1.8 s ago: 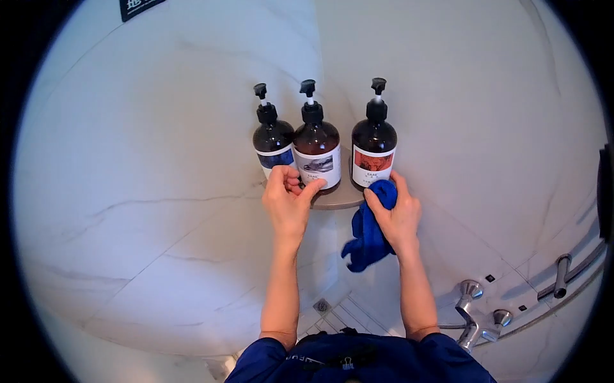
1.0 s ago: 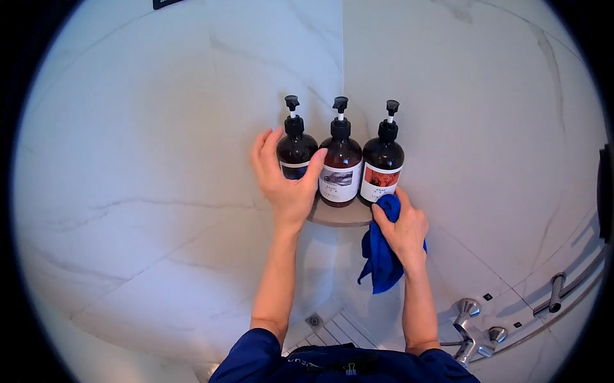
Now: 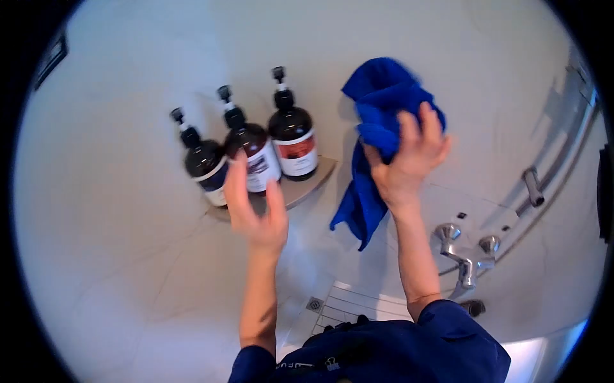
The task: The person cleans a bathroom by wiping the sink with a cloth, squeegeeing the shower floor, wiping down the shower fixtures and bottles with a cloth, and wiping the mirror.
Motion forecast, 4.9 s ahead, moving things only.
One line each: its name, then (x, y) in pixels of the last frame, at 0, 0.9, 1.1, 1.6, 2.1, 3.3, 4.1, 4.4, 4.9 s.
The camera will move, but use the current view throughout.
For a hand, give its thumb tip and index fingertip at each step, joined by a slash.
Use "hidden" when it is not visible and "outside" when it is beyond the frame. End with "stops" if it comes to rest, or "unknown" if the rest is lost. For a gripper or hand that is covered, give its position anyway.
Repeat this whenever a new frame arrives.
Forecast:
blue cloth: (382, 129) (372, 317) (417, 357) hidden outside hidden hidden hidden hidden
left hand: (273, 182)/(245, 163) (365, 305)/(377, 306) (409, 348)/(407, 354) outside outside outside unknown
right hand: (371, 155)/(399, 125) (361, 347)/(382, 312) (407, 372)/(419, 355) unknown

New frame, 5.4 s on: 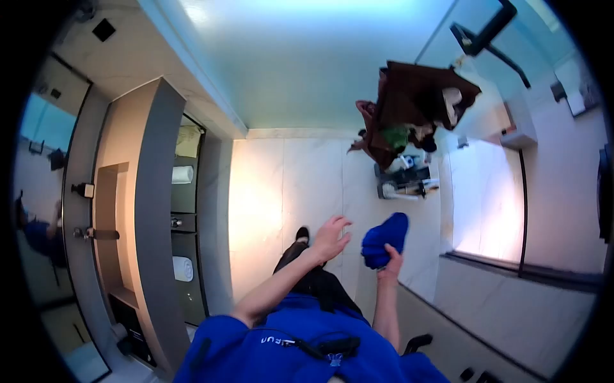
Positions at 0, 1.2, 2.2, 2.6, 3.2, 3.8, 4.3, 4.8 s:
blue cloth: (386, 239) hidden (166, 164) (137, 215) hidden hidden hidden (58, 181)
left hand: (351, 232)/(351, 220) (435, 79)/(431, 73) (156, 162)/(161, 153) (123, 208)/(126, 209) (126, 281)/(133, 282) (131, 290)/(136, 292) stops
right hand: (387, 243)/(395, 233) (404, 72)/(400, 45) (193, 165)/(164, 131) (142, 211)/(134, 203) unknown

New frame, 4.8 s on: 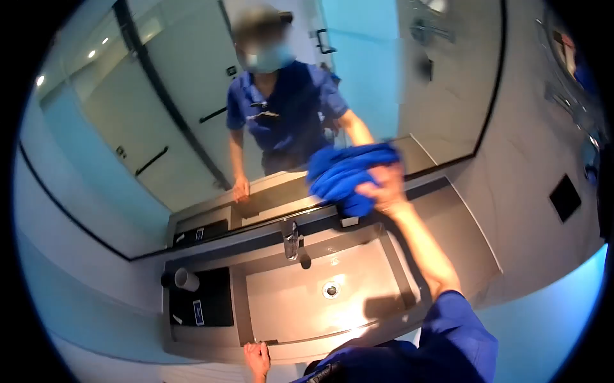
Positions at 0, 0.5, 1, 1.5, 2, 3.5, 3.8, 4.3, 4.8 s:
blue cloth: (350, 175) (217, 224) (120, 141) (76, 82) (263, 221) (281, 362) (281, 361) outside outside
left hand: (264, 345)/(263, 347) (263, 344)/(260, 342) (218, 345)/(219, 345) (215, 343)/(215, 344) (211, 343)/(210, 340) (200, 316)/(196, 308) (201, 317)/(197, 308) (232, 330)/(235, 326) outside
right hand: (371, 192)/(378, 176) (237, 237)/(219, 241) (132, 160)/(121, 149) (69, 85)/(60, 72) (286, 239)/(267, 226) (282, 380)/(281, 364) (280, 374)/(284, 363) outside outside

